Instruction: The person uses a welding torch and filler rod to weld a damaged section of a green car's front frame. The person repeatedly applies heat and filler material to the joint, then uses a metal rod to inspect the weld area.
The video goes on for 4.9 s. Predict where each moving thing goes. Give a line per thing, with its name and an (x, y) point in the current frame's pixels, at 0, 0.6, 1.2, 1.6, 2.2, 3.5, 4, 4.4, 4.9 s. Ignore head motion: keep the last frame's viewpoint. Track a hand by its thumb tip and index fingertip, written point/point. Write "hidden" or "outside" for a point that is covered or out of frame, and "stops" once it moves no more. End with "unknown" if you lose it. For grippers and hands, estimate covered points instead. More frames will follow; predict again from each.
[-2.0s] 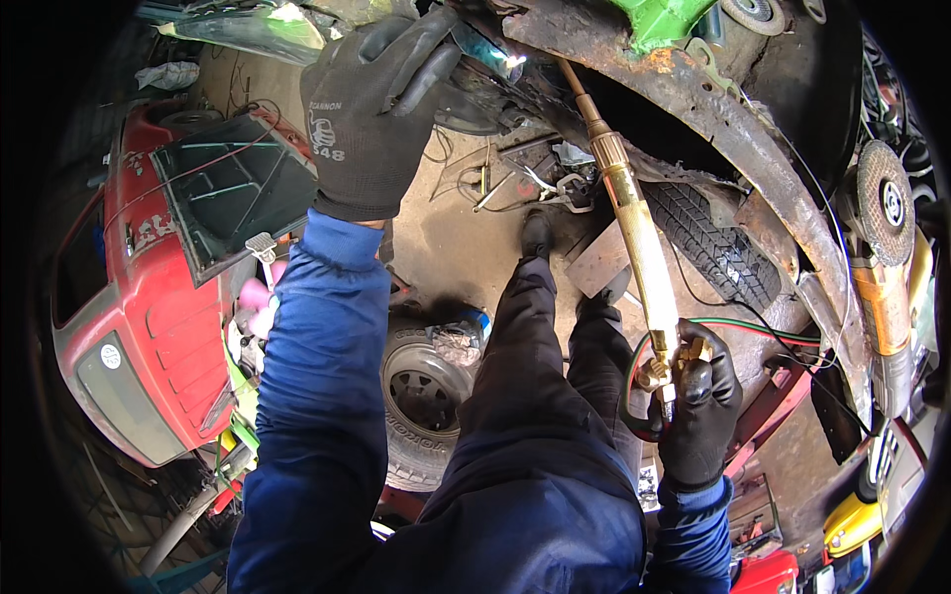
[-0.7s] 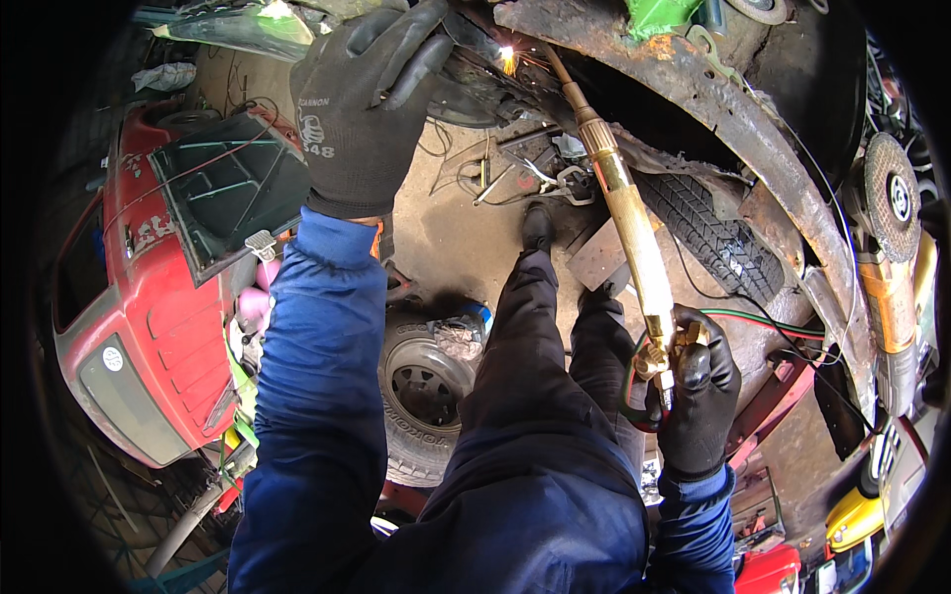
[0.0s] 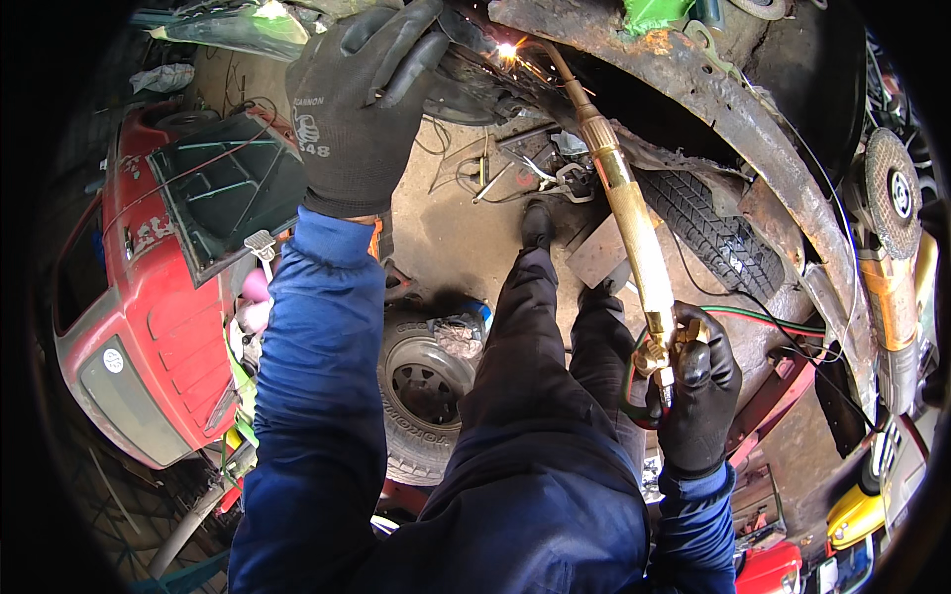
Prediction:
brass welding torch: (635, 232) (671, 238) (680, 248) (668, 245) (676, 247) (673, 251) (632, 236) stops
left hand: (434, 45)/(430, 8) (433, 46)/(436, 9) (445, 33)/(428, 5) (452, 32)/(424, 10) (448, 25)/(418, 14) (451, 29)/(433, 11) (460, 36)/(441, 15) stops
right hand: (703, 346)/(673, 315) (719, 370)/(696, 336) (717, 385)/(701, 347) (711, 384)/(692, 346) (718, 382)/(698, 347) (714, 393)/(696, 355) (689, 398)/(679, 349) (690, 405)/(677, 356) (695, 405)/(682, 356)

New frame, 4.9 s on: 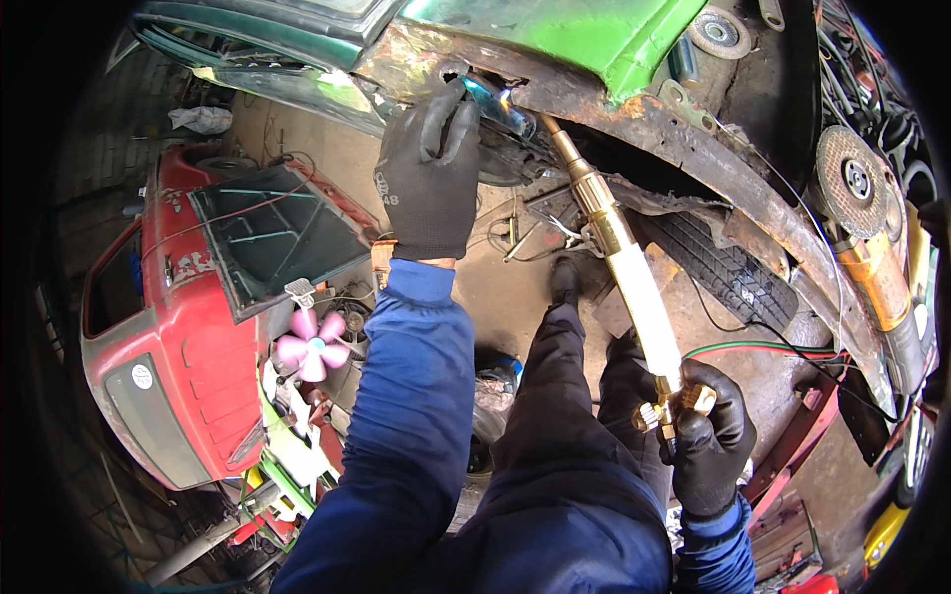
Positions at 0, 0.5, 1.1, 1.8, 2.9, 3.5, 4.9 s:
brass welding torch: (630, 273) (645, 276) (617, 265) (617, 265) (618, 265) (618, 267) (685, 318)
left hand: (470, 114)/(460, 96) (462, 122)/(456, 91) (461, 122)/(457, 91) (462, 118)/(458, 88) (458, 118)/(460, 88) (457, 120)/(460, 88) (448, 95)/(433, 101)
right hand: (693, 415)/(683, 378) (696, 420)/(690, 386) (683, 423)/(677, 376) (681, 424)/(675, 375) (684, 422)/(675, 373) (682, 422)/(674, 375) (725, 454)/(710, 420)

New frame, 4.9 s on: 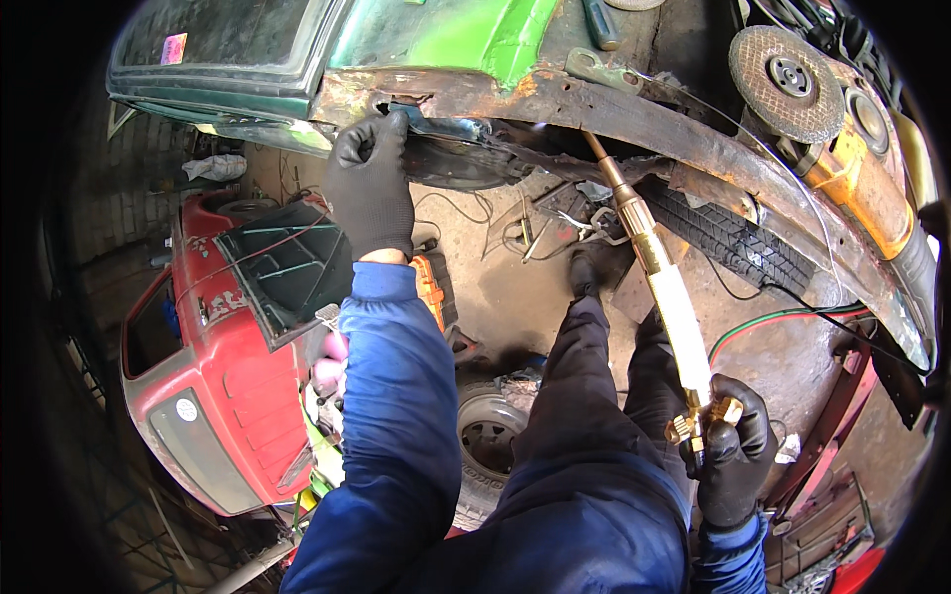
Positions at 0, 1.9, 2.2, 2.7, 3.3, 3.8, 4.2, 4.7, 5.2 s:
brass welding torch: (666, 285) (648, 290) (646, 277) (660, 264) (675, 263) (693, 266) (682, 276) (688, 303) (690, 340)
left hand: (399, 119)/(390, 126) (550, 350)/(551, 338) (522, 328)/(524, 319) (455, 229)/(458, 222) (419, 119)/(417, 135) (413, 121)/(412, 134) (414, 118)/(412, 135) (419, 118)/(416, 135) (378, 103)/(385, 113)
right hand: (724, 426)/(712, 392) (676, 472)/(688, 422) (684, 455)/(693, 413) (721, 437)/(731, 390) (770, 406)/(765, 361) (779, 401)/(774, 363) (756, 415)/(753, 372) (741, 451)/(743, 407) (740, 471)/(744, 432)

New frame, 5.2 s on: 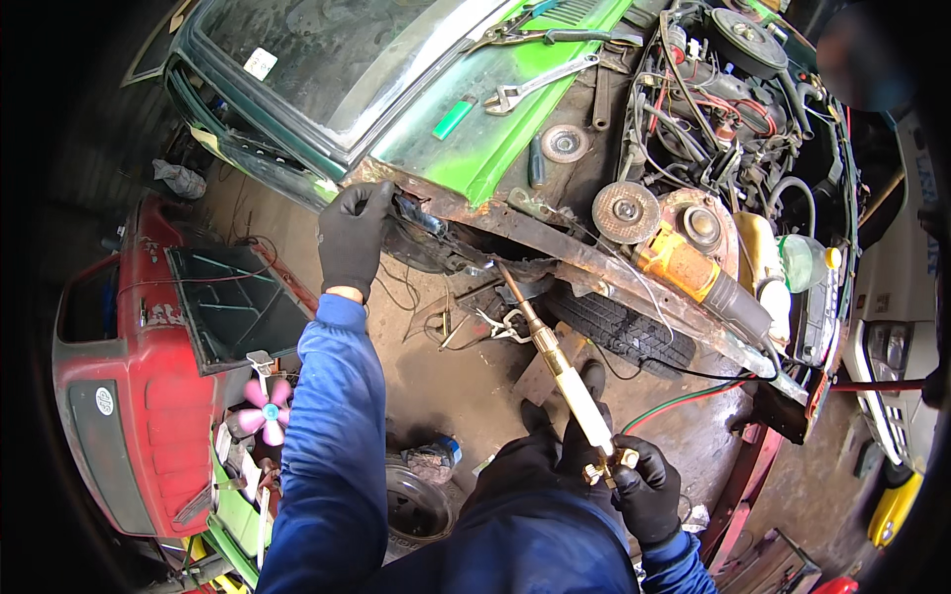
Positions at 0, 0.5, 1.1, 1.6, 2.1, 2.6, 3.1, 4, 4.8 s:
brass welding torch: (565, 377) (576, 362) (572, 372) (573, 374) (511, 377) (490, 379) (517, 346) (516, 335) (505, 364)
flat-tipped steel rod (chisel): (455, 330) (455, 330) (455, 330) (455, 330) (455, 330) (455, 330) (455, 330) hidden (406, 382)
left hand: (389, 191)/(388, 198) (554, 151)/(543, 149) (602, 160)/(591, 155) (359, 265)/(375, 253) (465, 484)/(463, 484) (439, 423)/(442, 428) (484, 386)/(482, 386) (476, 363)/(474, 364) (422, 411)/(425, 398)
right hand: (616, 469)/(615, 446) (636, 451)/(631, 429) (647, 448)/(635, 426) (650, 430)/(645, 409) (554, 437)/(569, 415) (511, 424)/(532, 411) (528, 377)/(551, 369) (515, 361)/(544, 348) (550, 418)/(561, 397)

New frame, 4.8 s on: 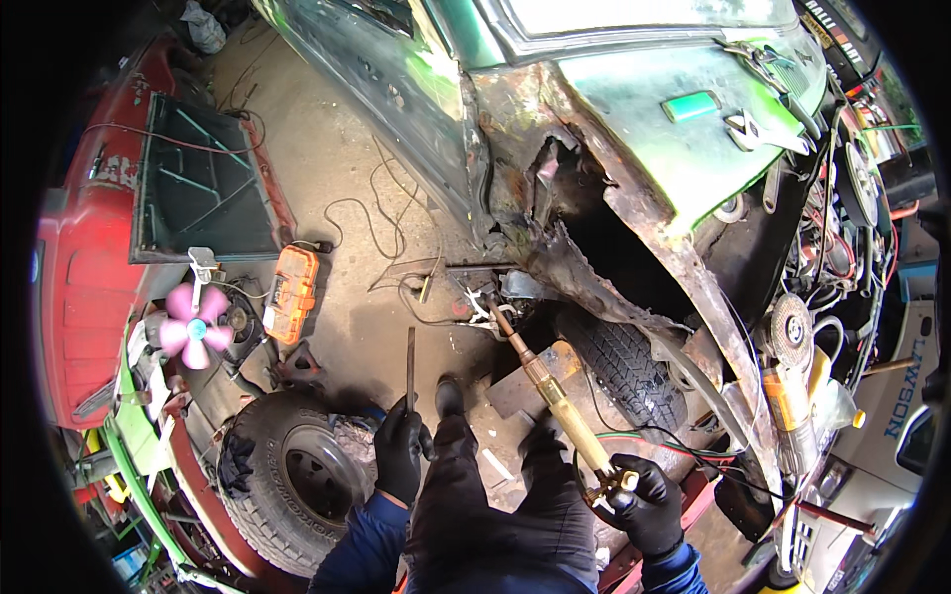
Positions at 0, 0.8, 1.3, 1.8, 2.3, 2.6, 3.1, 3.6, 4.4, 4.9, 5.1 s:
brass welding torch: (563, 408) (627, 417) (634, 413) (643, 404) (644, 402) (641, 395) (640, 374) (629, 380) (620, 355) (616, 334) (617, 333)
flat-tipped steel rod (chisel): (410, 379) (583, 297) (579, 282) (581, 288) (579, 282) (577, 278) (574, 273) (570, 268) stops
left hand: (415, 416)/(419, 397) (575, 376)/(557, 322) (582, 357)/(561, 306) (583, 370)/(569, 319) (583, 357)/(562, 305) (581, 356)/(560, 307) (558, 356)/(545, 309) (521, 354)/(519, 310) (519, 346)/(496, 302) (503, 341)/(488, 295) (514, 342)/(489, 296)
right hand: (614, 494)/(613, 463) (671, 504)/(672, 474) (679, 505)/(680, 474) (684, 502)/(685, 470) (682, 503)/(689, 468) (677, 500)/(686, 466) (676, 491)/(685, 455) (658, 501)/(671, 468) (659, 480)/(661, 444) (655, 463)/(651, 432) (667, 468)/(651, 433)

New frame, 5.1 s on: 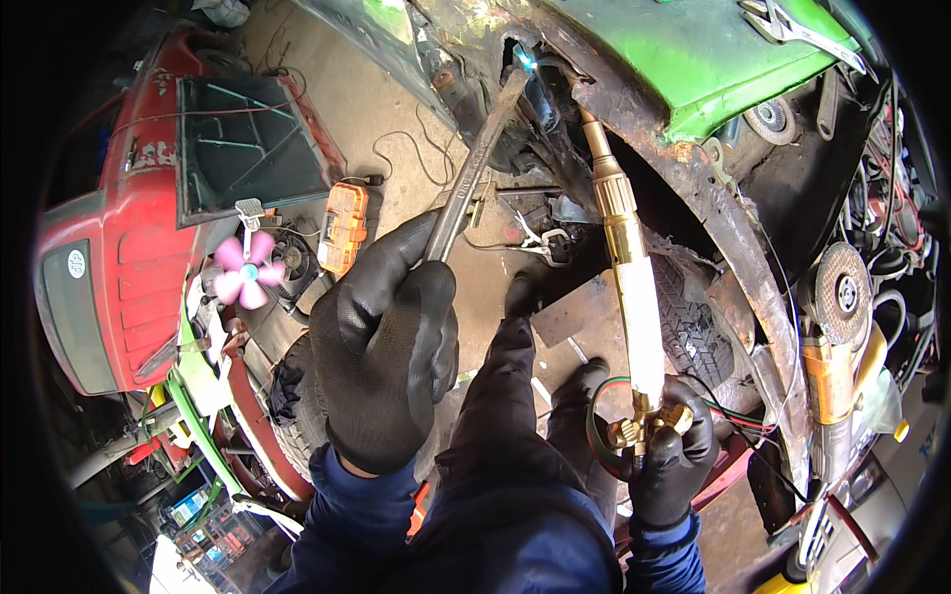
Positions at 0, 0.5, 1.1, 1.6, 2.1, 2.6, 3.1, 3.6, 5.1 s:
brass welding torch: (629, 264) (627, 261) (627, 263) (627, 261) (621, 332) (615, 372) (605, 374) (605, 382) (640, 331)
flat-tipped steel rod (chisel): (470, 171) (472, 170) (469, 170) (470, 169) (469, 165) (464, 161) (457, 160) (455, 157) (464, 162)
left hand: (429, 268)/(443, 218) (396, 253)/(454, 218) (429, 265)/(439, 222) (421, 269)/(441, 219) (421, 265)/(436, 225) (388, 272)/(420, 216) (379, 261)/(411, 214) (378, 253)/(403, 213) (398, 268)/(420, 213)
right hand: (663, 438)/(662, 389) (660, 436)/(659, 384) (662, 438)/(657, 386) (661, 439)/(661, 382) (650, 478)/(646, 441) (630, 486)/(644, 456) (621, 488)/(638, 457) (617, 492)/(625, 466) (648, 459)/(655, 428)

